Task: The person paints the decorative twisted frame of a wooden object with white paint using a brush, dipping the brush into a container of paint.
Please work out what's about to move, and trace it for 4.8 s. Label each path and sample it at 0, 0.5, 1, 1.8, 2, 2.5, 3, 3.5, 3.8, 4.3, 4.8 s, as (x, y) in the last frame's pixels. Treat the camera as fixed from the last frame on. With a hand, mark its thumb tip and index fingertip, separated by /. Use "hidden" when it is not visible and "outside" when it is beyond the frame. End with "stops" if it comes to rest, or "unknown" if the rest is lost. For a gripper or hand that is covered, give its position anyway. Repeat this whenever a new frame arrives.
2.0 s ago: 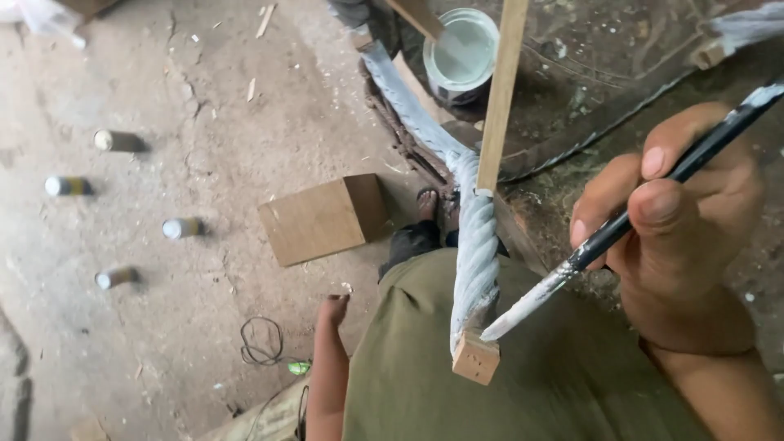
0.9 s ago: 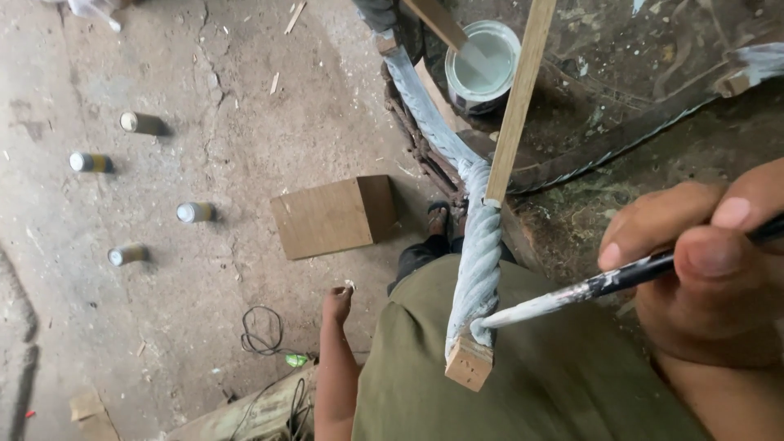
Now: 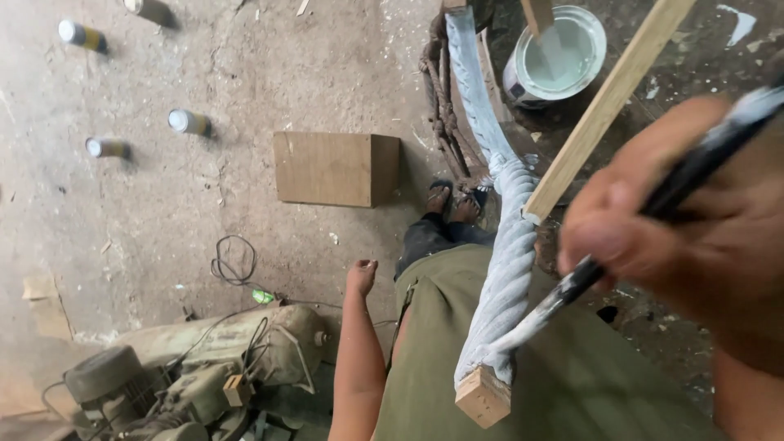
long black-handled paintbrush: (643, 223) (679, 257) (693, 246) (703, 340) (704, 336) (709, 348) (736, 362) (714, 351) (712, 356) (726, 354) (728, 374)
left hand: (375, 260)/(371, 264) (399, 261)/(391, 277) (394, 281)/(387, 285) (309, 214)/(295, 210) (317, 206)/(303, 202) (316, 212)/(302, 208) (319, 210)/(304, 205) (320, 202)/(309, 197) (325, 197)/(313, 191) stops
right hand: (586, 234)/(605, 206) (693, 223)/(710, 210) (678, 226)/(720, 199) (685, 346)/(707, 332) (675, 337)/(691, 325) (687, 351)/(712, 341) (687, 360)/(712, 353) (675, 346)/(678, 339) (658, 343)/(658, 336) (666, 343)/(667, 340) (665, 358)/(666, 354)

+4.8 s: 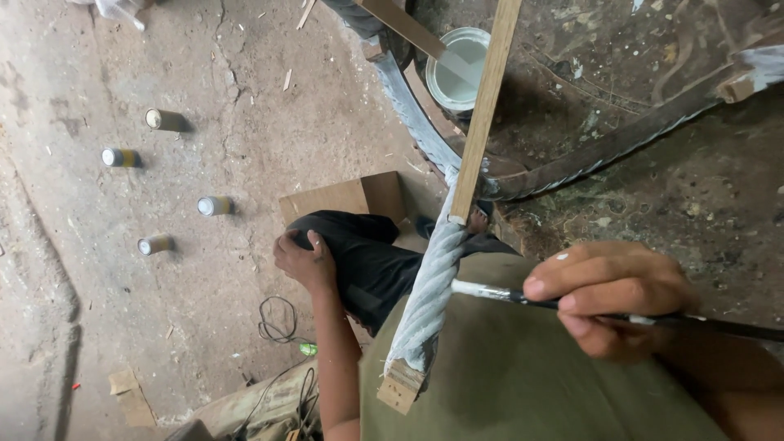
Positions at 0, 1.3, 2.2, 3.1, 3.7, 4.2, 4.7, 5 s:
long black-handled paintbrush: (619, 314) (553, 272) (541, 253) (742, 139) (779, 221) (658, 103) (737, 95) (696, 120)
open paint can with wooden stir stick: (462, 72) (462, 72) (462, 72) (462, 72) (540, 91) (551, 95) stops
left hand: (309, 235)/(299, 233) (309, 232)/(296, 230) (307, 238)/(296, 236) (428, 88)/(417, 47) (507, 108)/(508, 98) (444, 119)/(445, 100) (300, 203)/(295, 208) (298, 205)/(299, 210)
right hand: (568, 311)/(562, 308) (480, 303)/(473, 297) (488, 276)/(491, 273) (684, 124)/(685, 122) (682, 159)/(687, 148) (586, 104)/(593, 92) (628, 90)/(636, 89) (631, 104)/(638, 102)

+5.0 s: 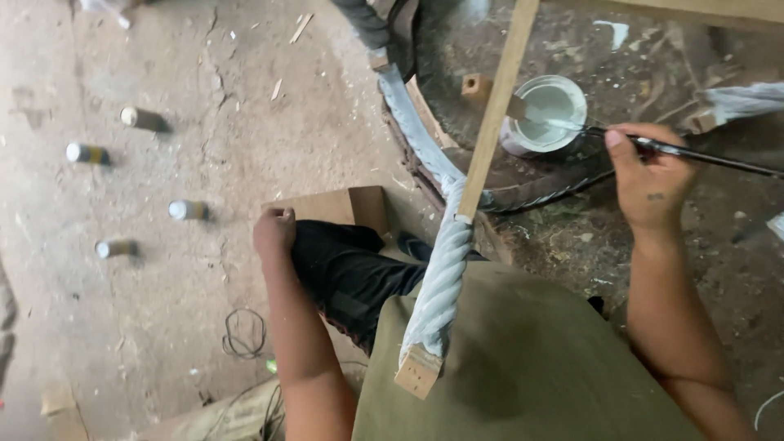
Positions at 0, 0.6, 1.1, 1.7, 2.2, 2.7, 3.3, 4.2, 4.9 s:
long black-handled paintbrush: (668, 148) (633, 293) (631, 297) (620, 316) (636, 344) (638, 340) (629, 327) (589, 306) (570, 254)
left hand: (287, 210)/(286, 216) (285, 224)/(284, 228) (285, 226)/(283, 231) (287, 221)/(286, 226) (289, 218)/(288, 223) (291, 213)/(291, 218) (290, 211)/(291, 217) (290, 210)/(289, 216) (287, 219)/(286, 225)
right hand: (612, 131)/(618, 130) (664, 302)/(666, 282) (650, 301)/(654, 291) (628, 318)/(635, 317) (653, 356)/(664, 346) (664, 347)/(664, 341) (633, 335)/(635, 345) (594, 313)/(600, 302) (594, 250)/(586, 236)

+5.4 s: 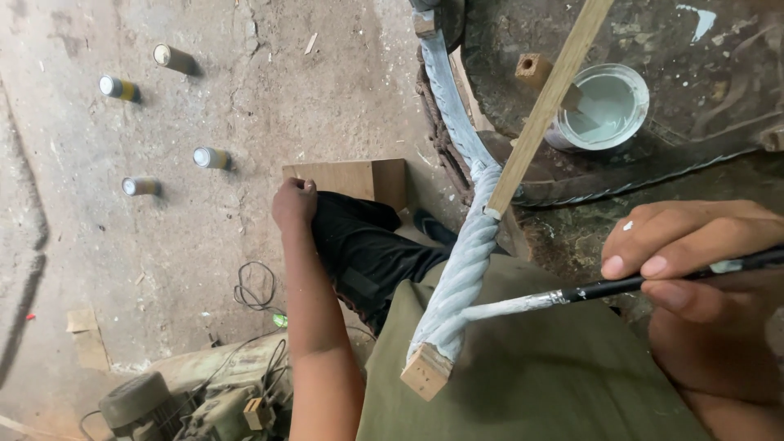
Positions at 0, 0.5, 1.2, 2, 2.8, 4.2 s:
long black-handled paintbrush: (637, 284) (661, 349) (637, 379) (602, 408) outside outside
left hand: (308, 181)/(306, 187) (316, 168)/(315, 174) (309, 157)/(305, 161) (329, 143)/(323, 143) (322, 147)/(319, 150) (325, 151)/(322, 154)
right hand: (649, 288)/(650, 277) (670, 366)/(672, 352) (627, 381)/(634, 379) (544, 373)/(552, 371) (550, 435)/(568, 436) (595, 416)/(611, 414)

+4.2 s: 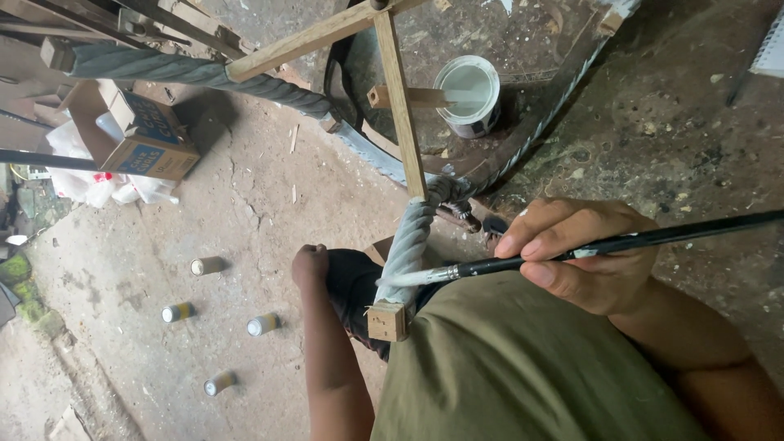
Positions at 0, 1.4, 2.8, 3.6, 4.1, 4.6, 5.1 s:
long black-handled paintbrush: (588, 250) (602, 224) (601, 209) (597, 201) (594, 184) (562, 135) (521, 72)
left hand: (317, 247)/(319, 253) (317, 248)/(317, 254) (301, 254)/(300, 257) (300, 253)/(302, 258) (305, 254)/(307, 259) (306, 262)/(308, 268) (300, 287)/(303, 290)
right hand: (524, 266)/(532, 255) (537, 237)/(539, 231) (510, 220)/(512, 217) (527, 215)/(530, 208) (536, 199)/(535, 191) (514, 160)/(514, 149) (476, 74)/(475, 68)

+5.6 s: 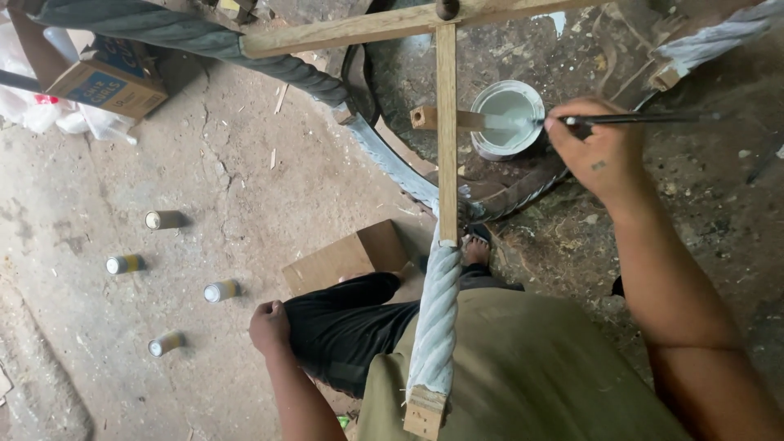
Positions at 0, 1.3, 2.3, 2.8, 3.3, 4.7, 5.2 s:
long black-handled paintbrush: (619, 119) (631, 257) (633, 232) (637, 249) (645, 251) (639, 283) (643, 294)
left hand: (275, 304)/(278, 305) (285, 277)/(287, 279) (284, 277)/(285, 278) (287, 273)/(283, 273) (290, 265)/(287, 266) stops
right hand: (550, 116)/(552, 114) (580, 260)/(574, 255) (563, 245)/(555, 242) (568, 250)/(561, 252) (588, 249)/(581, 247) (580, 275)/(572, 272) (559, 279)/(551, 276)

